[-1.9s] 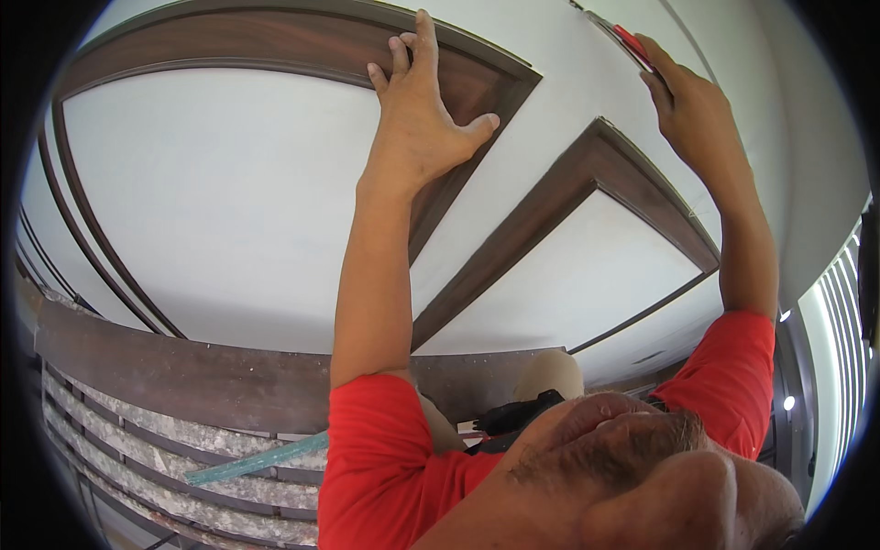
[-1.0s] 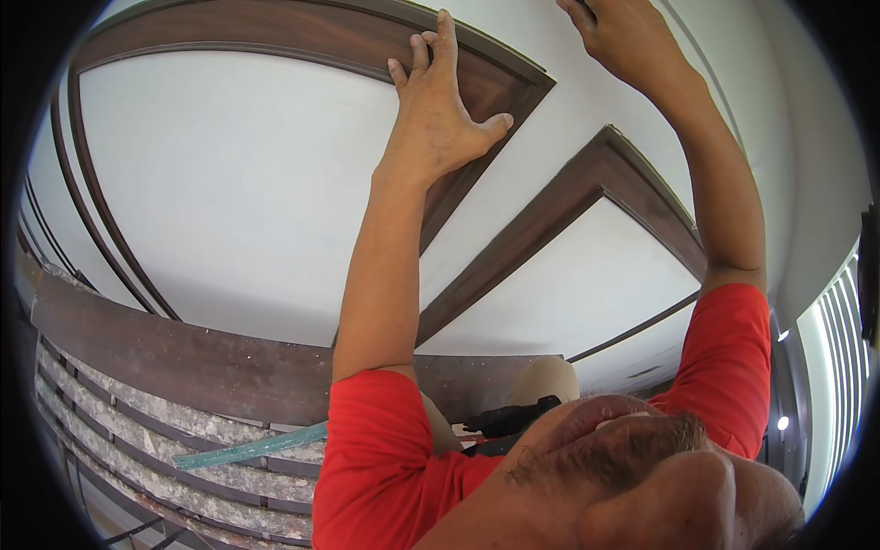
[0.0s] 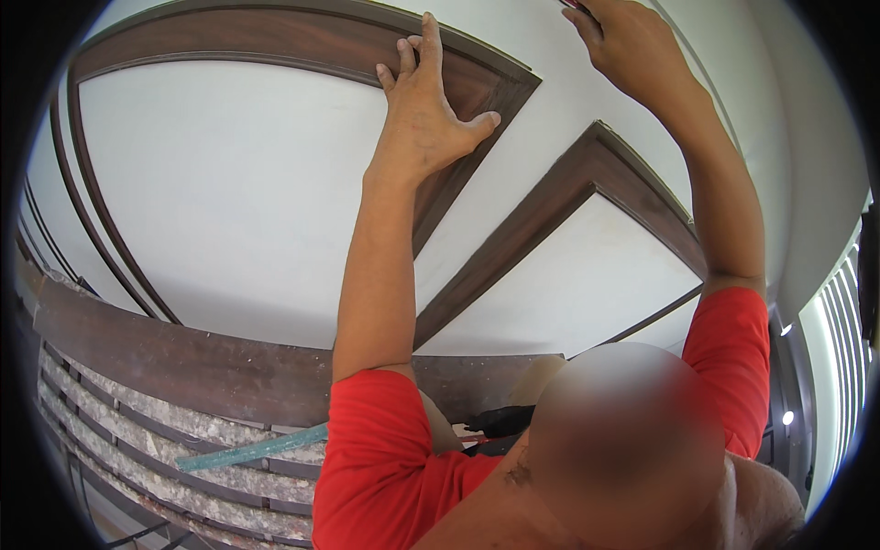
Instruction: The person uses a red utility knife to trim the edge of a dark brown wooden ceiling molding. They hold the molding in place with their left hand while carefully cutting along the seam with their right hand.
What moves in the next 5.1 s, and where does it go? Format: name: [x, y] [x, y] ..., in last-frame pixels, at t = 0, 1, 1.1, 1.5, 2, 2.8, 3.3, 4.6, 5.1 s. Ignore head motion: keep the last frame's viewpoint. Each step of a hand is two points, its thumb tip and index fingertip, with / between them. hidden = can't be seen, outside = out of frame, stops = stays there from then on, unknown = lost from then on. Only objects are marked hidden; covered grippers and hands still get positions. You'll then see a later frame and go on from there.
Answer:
red utility knife: [573, 5] outside outside [575, 5] [580, 10] [587, 17] [599, 28] [588, 32] [613, 45]
right hand: [576, 9]/outside [565, 7]/outside [569, 10]/outside [596, 26]/[593, 5] outside [603, 35]/[599, 18] [623, 59]/[615, 30] [605, 68]/[599, 32] [632, 76]/[629, 43]

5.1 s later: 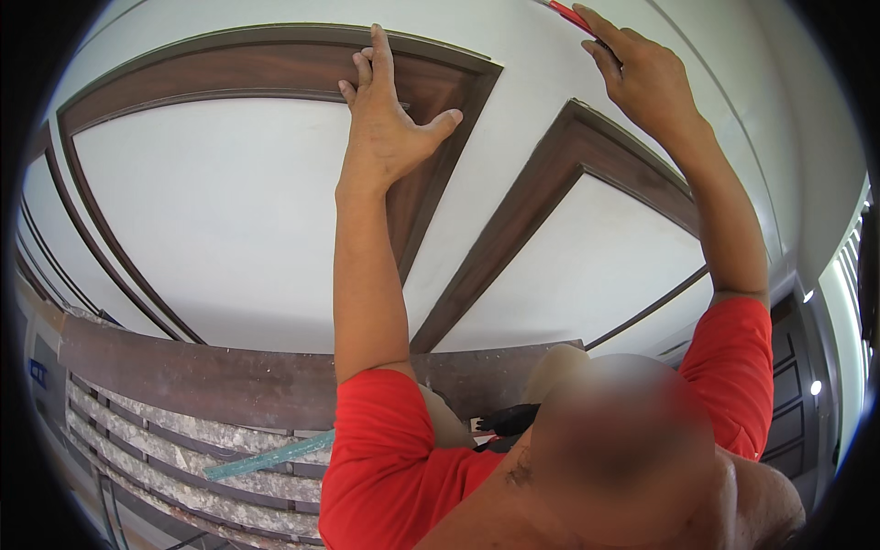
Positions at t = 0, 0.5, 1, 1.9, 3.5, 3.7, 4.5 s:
red utility knife: [573, 18] [576, 17] [581, 20] hidden [636, 58] [642, 64] [669, 87]
right hand: [598, 47]/[591, 12] [587, 29]/[580, 1] [585, 27]/[582, 1] [599, 40]/[594, 10] [653, 83]/[643, 48] [658, 90]/[648, 56] [689, 112]/[678, 75]

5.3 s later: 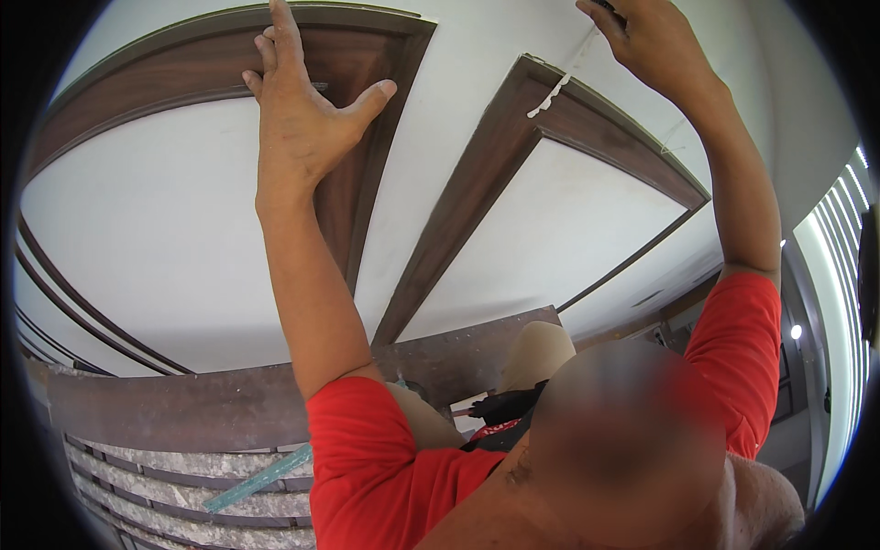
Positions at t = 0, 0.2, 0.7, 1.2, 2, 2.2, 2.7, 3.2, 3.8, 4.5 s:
red utility knife: [606, 5] [617, 12] [634, 35] [633, 38] [657, 138] [640, 165] [603, 193] [617, 169] hidden hidden
left hand: [397, 85]/[274, 7] [398, 82]/[276, 5] [395, 84]/[277, 5] [386, 87]/[268, 12] [452, 47]/outside [500, 81]/[456, 17] [537, 24]/outside [548, 52]/[555, 9] [422, 62]/[326, 1] [409, 65]/outside
right hand: [589, 1]/outside [599, 9]/outside [651, 58]/[642, 25] [655, 67]/[648, 36] [649, 155]/[662, 124] [633, 185]/[637, 160] [601, 211]/[593, 194] [616, 187]/[609, 167] outside outside

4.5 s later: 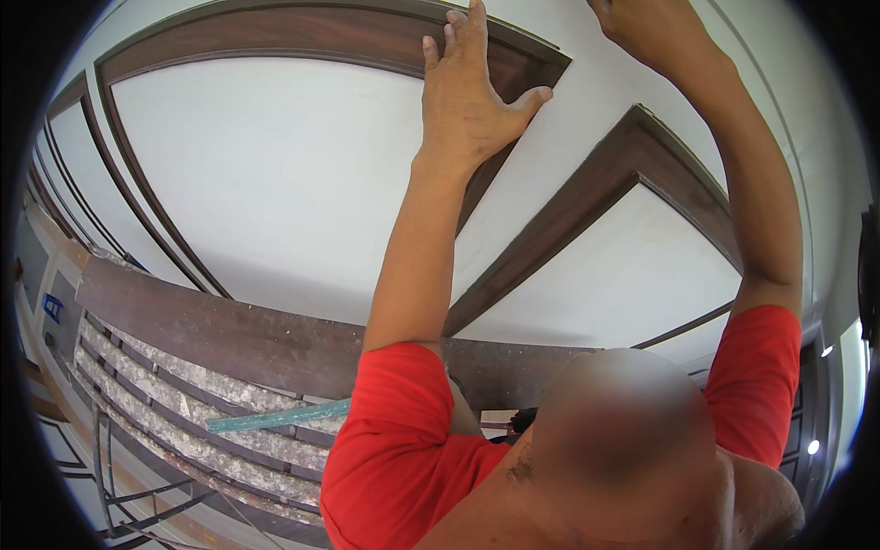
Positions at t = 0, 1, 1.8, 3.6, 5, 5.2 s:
left hand: [540, 88]/outside [524, 90]/outside [534, 96]/outside [510, 103]/[419, 14] unknown
right hand: outside [624, 1]/outside [668, 35]/[670, 19] [672, 46]/[668, 22] [652, 12]/outside outside

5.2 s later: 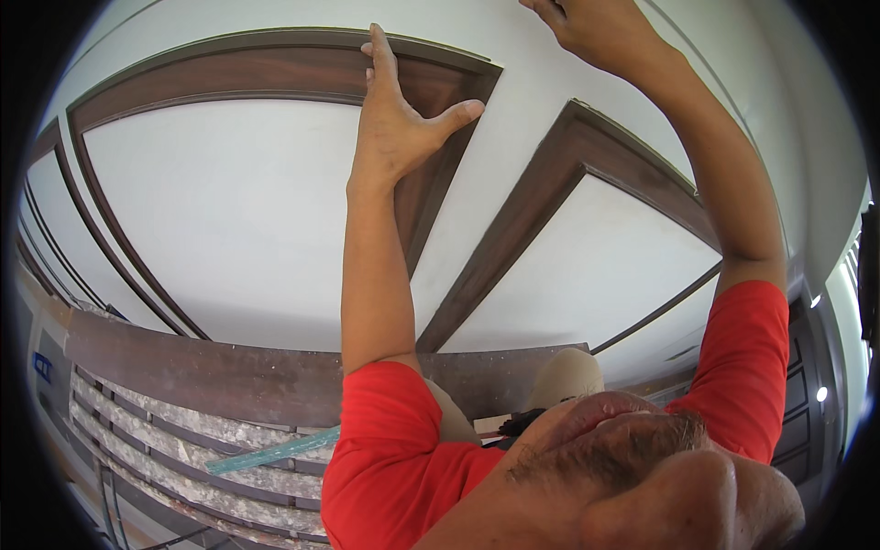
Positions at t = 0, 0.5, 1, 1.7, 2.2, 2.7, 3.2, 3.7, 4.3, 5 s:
red utility knife: hidden outside [522, 0] outside [535, 2] outside [552, 8] [563, 14] [550, 4] outside
right hand: outside [521, 13]/outside [538, 19]/outside [549, 30]/outside [555, 28]/outside [562, 25]/outside [570, 41]/[559, 3] [587, 39]/[581, 10] [572, 28]/outside [519, 9]/outside

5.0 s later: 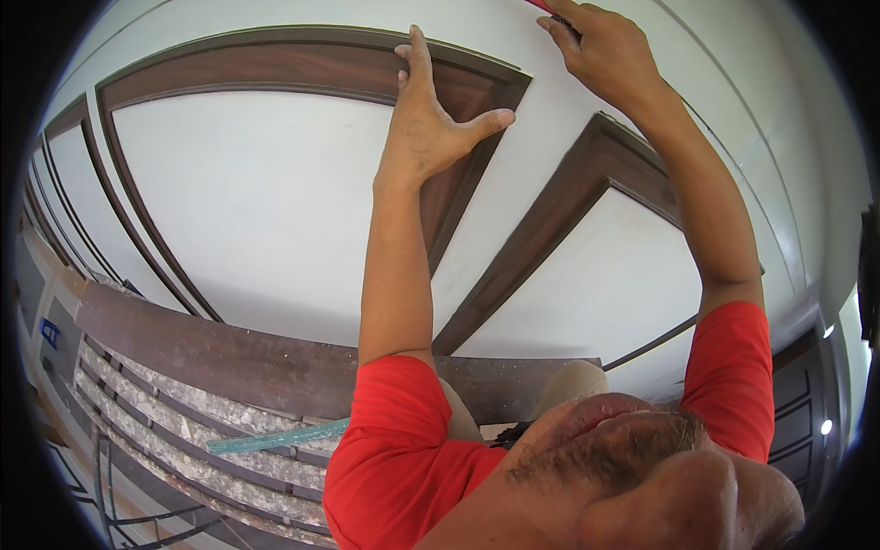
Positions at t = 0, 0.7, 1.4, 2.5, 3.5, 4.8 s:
red utility knife: [545, 7] [541, 6] [540, 5] [660, 92] [628, 78] hidden
left hand: [516, 125]/[407, 37] [517, 126]/[407, 36] [514, 122]/[408, 36] outside outside outside
right hand: [551, 20]/outside [549, 25]/outside [548, 20]/outside [656, 116]/[665, 83] [626, 80]/[623, 42] [560, 20]/outside

